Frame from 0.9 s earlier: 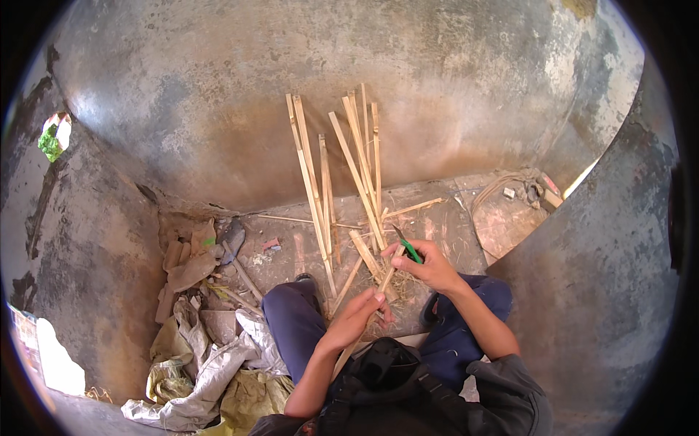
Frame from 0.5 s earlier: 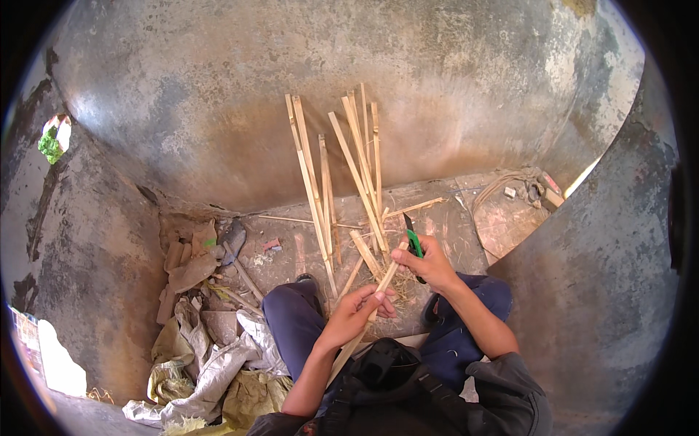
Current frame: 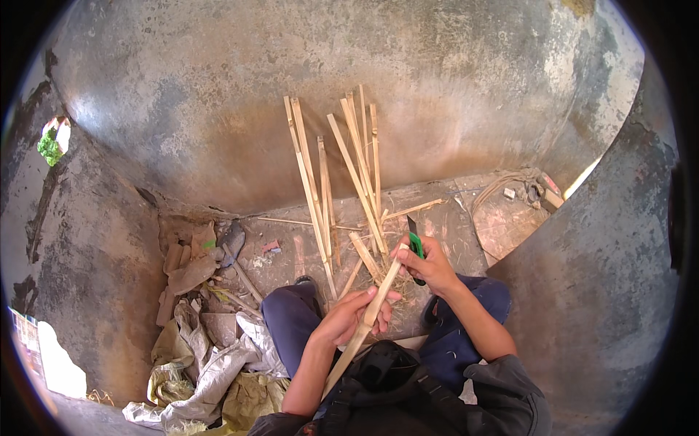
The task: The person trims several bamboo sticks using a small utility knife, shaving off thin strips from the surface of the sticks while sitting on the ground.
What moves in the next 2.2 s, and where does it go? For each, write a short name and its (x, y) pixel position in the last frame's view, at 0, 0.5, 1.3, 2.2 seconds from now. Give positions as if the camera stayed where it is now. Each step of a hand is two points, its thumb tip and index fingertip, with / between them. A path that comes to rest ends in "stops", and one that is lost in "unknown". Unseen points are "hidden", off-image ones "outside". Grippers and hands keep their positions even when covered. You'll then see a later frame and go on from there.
flat bamboo stick: (368, 317) (371, 314) (368, 296) (367, 292)
green utility knife: (416, 247) (423, 243) (407, 264) (394, 274)
left hand: (369, 285)/(395, 297) (363, 283)/(396, 296) (364, 295)/(379, 310) (369, 294)/(372, 307)
right hand: (396, 250)/(392, 255) (401, 243)/(398, 249) (400, 271)/(402, 263) (387, 282)/(392, 268)

